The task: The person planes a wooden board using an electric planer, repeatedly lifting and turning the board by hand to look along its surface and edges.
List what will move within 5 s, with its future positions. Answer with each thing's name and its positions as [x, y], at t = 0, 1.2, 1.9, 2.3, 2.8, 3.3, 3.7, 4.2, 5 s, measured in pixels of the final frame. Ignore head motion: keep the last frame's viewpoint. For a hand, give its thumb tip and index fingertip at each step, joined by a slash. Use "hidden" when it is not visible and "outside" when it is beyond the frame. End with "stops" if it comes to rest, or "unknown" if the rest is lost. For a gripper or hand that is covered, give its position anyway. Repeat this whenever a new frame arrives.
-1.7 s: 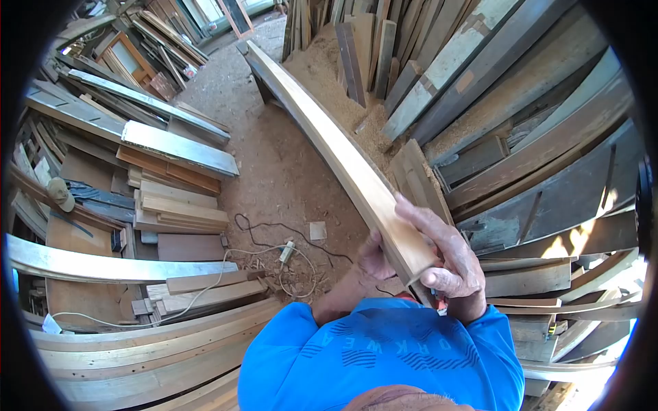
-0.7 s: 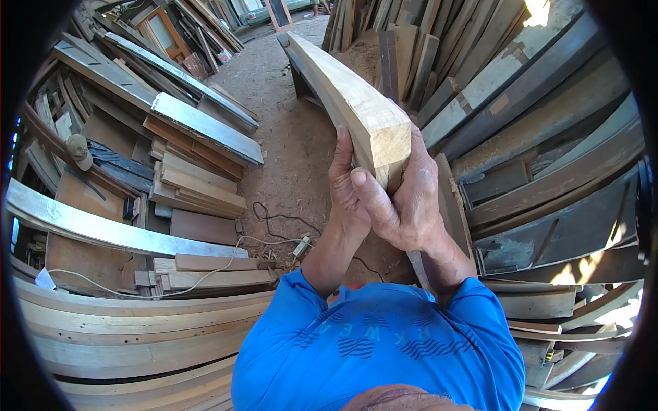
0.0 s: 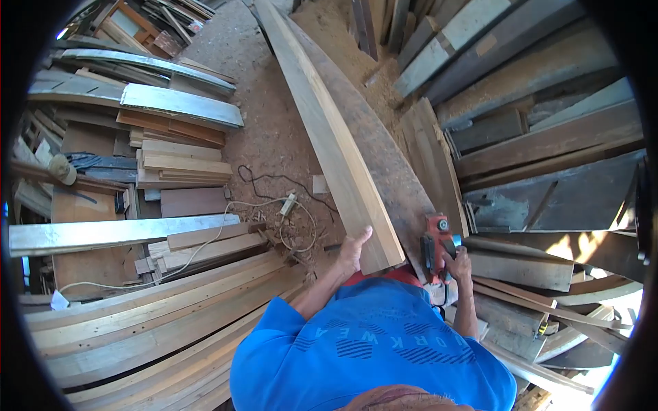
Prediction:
long pale wooden board: [324, 134] [371, 135] [371, 135] [371, 135] [371, 135] [371, 135] [371, 135] [395, 171] [392, 178]
red electric planer: [439, 245] [418, 227] [371, 166] [405, 185] [415, 205] [367, 119] [389, 153] [425, 248] [415, 249]
black power cord with yellow tape: [308, 192] [368, 231] [353, 237] [355, 225] [369, 208] [356, 199] [374, 210] [333, 199] [333, 199]
left hand: [370, 229]/[371, 222] [407, 306]/[413, 301] [376, 281]/[371, 277] [372, 273]/[363, 269] [378, 263]/[370, 254] [375, 248]/[367, 246] [377, 248]/[370, 243] [378, 230]/[392, 232] [374, 234]/[391, 238]
right hand: [444, 255]/[459, 246] [428, 232]/[422, 238] [363, 161]/[369, 164] [406, 186]/[407, 187] [419, 215]/[420, 210] [358, 106]/[368, 121] [380, 141]/[389, 156] [430, 265]/[430, 255] [422, 264]/[422, 252]

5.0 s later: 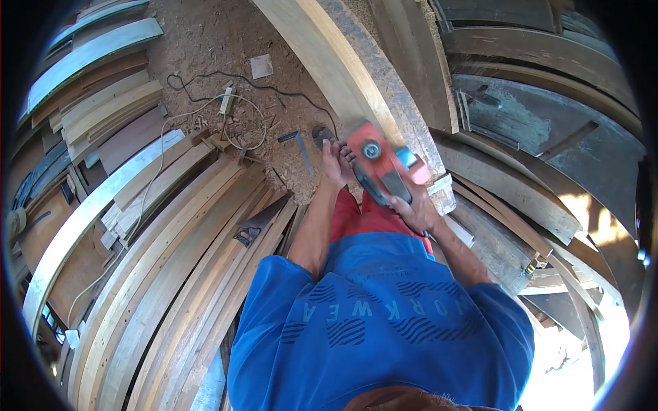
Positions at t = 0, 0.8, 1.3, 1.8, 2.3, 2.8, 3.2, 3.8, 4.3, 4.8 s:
long pale wooden board: [327, 64] [278, 68] [217, 91] [215, 59] [218, 18] [211, 35] [59, 135] hidden hidden hidden
red electric planer: [380, 166] [413, 118] [399, 140] [400, 138] [403, 139] [404, 141] [405, 144] [406, 149] [406, 151] [404, 155]
left hand: [322, 138]/[349, 138] [349, 160]/[341, 153] [313, 178]/[295, 164] [323, 173]/[306, 156] [355, 163]/[327, 141] [341, 176]/[338, 149] [274, 332]/[308, 230] unknown
right hand: [390, 199]/[391, 173] [424, 130]/[417, 124] [406, 147]/[406, 151] [408, 146]/[405, 152] [408, 147]/[407, 154] [409, 147]/[409, 154] [407, 153]/[408, 150] [404, 148]/[414, 148] [404, 149]/[414, 148] [403, 153]/[412, 162]

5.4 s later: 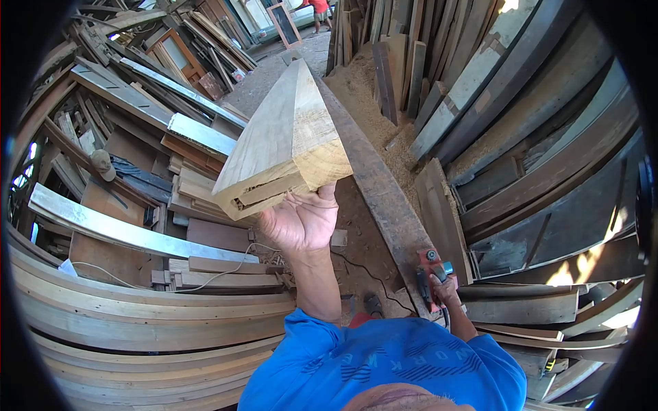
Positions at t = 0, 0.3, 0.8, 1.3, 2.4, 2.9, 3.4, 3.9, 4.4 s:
long pale wooden board: [291, 128] [308, 145] [377, 218] [393, 222] stops
red electric planer: [432, 275] [434, 276] [458, 282] [427, 287] [403, 247] [401, 249] [410, 254] [404, 243] [404, 253]
black power cord with yellow tape: [360, 267] [360, 267] [360, 267] [360, 267] [362, 294] [367, 293] [362, 295] stops
left hand: [251, 212]/[266, 145] [276, 223]/[293, 171] [385, 272]/[396, 273] [402, 315]/[394, 309] [380, 334]/[378, 330] [378, 336]/[375, 331] [375, 335]/[373, 329] [375, 331]/[372, 323] [376, 334]/[373, 329]
right hand: [432, 277]/[436, 285] [432, 279]/[434, 283] [457, 287]/[460, 286] [432, 295]/[431, 303] [404, 249]/[407, 255] [399, 255]/[401, 251] [410, 259]/[411, 254] [400, 245]/[403, 243] [404, 260]/[406, 256]

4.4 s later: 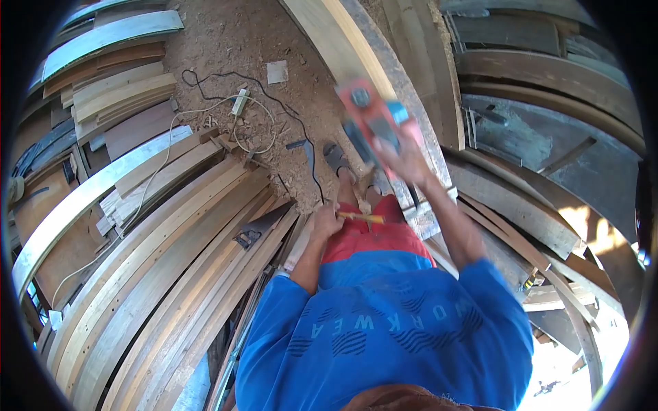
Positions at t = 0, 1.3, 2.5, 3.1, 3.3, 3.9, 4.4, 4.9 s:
long pale wooden board: [339, 46] [339, 46] [339, 46] [340, 36] [340, 43] [295, 60] [255, 55] [237, 10]
red electric planer: [375, 125] [402, 149] [421, 178] [408, 78] [453, 136] [439, 189] [433, 186] [433, 185]
black power cord with yellow tape: [313, 164] [311, 161] [318, 156] [342, 114] [270, 100] stops
left hand: [341, 216]/[336, 207] [343, 213]/[340, 201] [356, 212]/[352, 198] [374, 144]/[359, 138] [389, 148]/[364, 144] [338, 172]/[327, 166] [314, 185]/[301, 170] [318, 173]/[298, 164]
right hand: [376, 143]/[378, 127] [405, 172]/[409, 147] [426, 205]/[428, 180] [429, 84]/[420, 96] [462, 150]/[457, 157] [442, 202]/[443, 208] [437, 199]/[439, 210] [437, 195]/[443, 197]

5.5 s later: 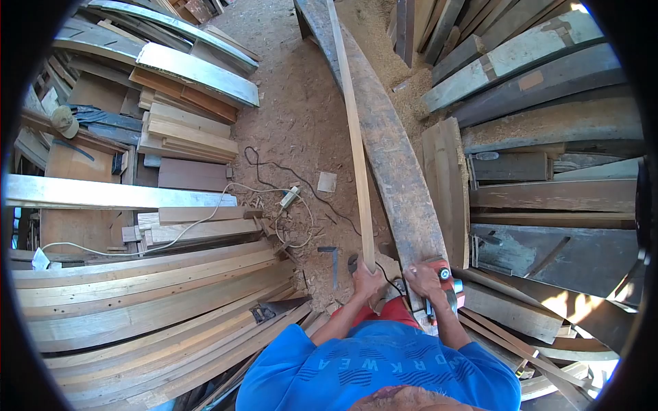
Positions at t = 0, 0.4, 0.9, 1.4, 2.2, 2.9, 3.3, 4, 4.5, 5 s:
long pale wooden board: [356, 139] [353, 144] [351, 149] [402, 117] [444, 40] [255, 94] [252, 97] [368, 135] [381, 144] [365, 116]
red electric planer: [444, 288] [444, 288] [444, 288] [444, 288] [444, 288] [440, 290] [441, 291] [435, 375] stops
left hand: [377, 268]/[363, 252] [375, 269]/[365, 258] [375, 274]/[375, 267] [376, 351]/[428, 272] outside [163, 406]/[115, 348] outside/[119, 369] [338, 248]/[377, 231] [418, 275]/[418, 263] [302, 241]/[392, 248]
right hand: [406, 272]/[412, 270] [373, 276]/[383, 266] [383, 282]/[387, 279] [483, 410]/[479, 322] [458, 271]/[471, 265] [439, 302]/[450, 292] [438, 301]/[449, 291] [456, 259]/[421, 244] [444, 283]/[429, 264] [441, 301]/[431, 264]

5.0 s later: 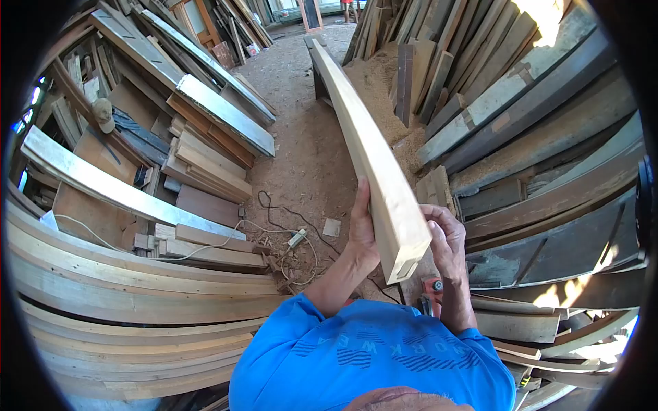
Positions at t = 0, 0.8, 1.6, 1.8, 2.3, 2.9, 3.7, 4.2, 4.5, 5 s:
long pale wooden board: [372, 154] [370, 169] [371, 173] [371, 173] [371, 173] [371, 173] [371, 173] [373, 173] [374, 180] [371, 183]
red electric planer: [433, 297] [437, 306] [436, 273] [420, 250] [390, 222] [352, 123] [396, 190] [370, 119] [373, 131] [375, 146]
black power cord with yellow tape: [319, 236] [319, 236] [365, 255] [368, 256] [340, 227] [345, 182] [363, 157] [364, 127] stops
left hand: [351, 177]/[395, 183] [377, 201]/[404, 203] [401, 302]/[396, 295] [396, 336]/[400, 333] [337, 282]/[334, 279] [345, 244]/[341, 245] [368, 244]/[355, 245] [395, 257]/[384, 254] stops
right hand: [428, 222]/[419, 208] [437, 312]/[438, 312] [439, 277]/[439, 270] [430, 246]/[423, 248] [390, 220]/[391, 225] [350, 116]/[355, 125] [397, 181]/[399, 185] [367, 112]/[372, 122] [371, 125]/[374, 133] [372, 139]/[374, 148]

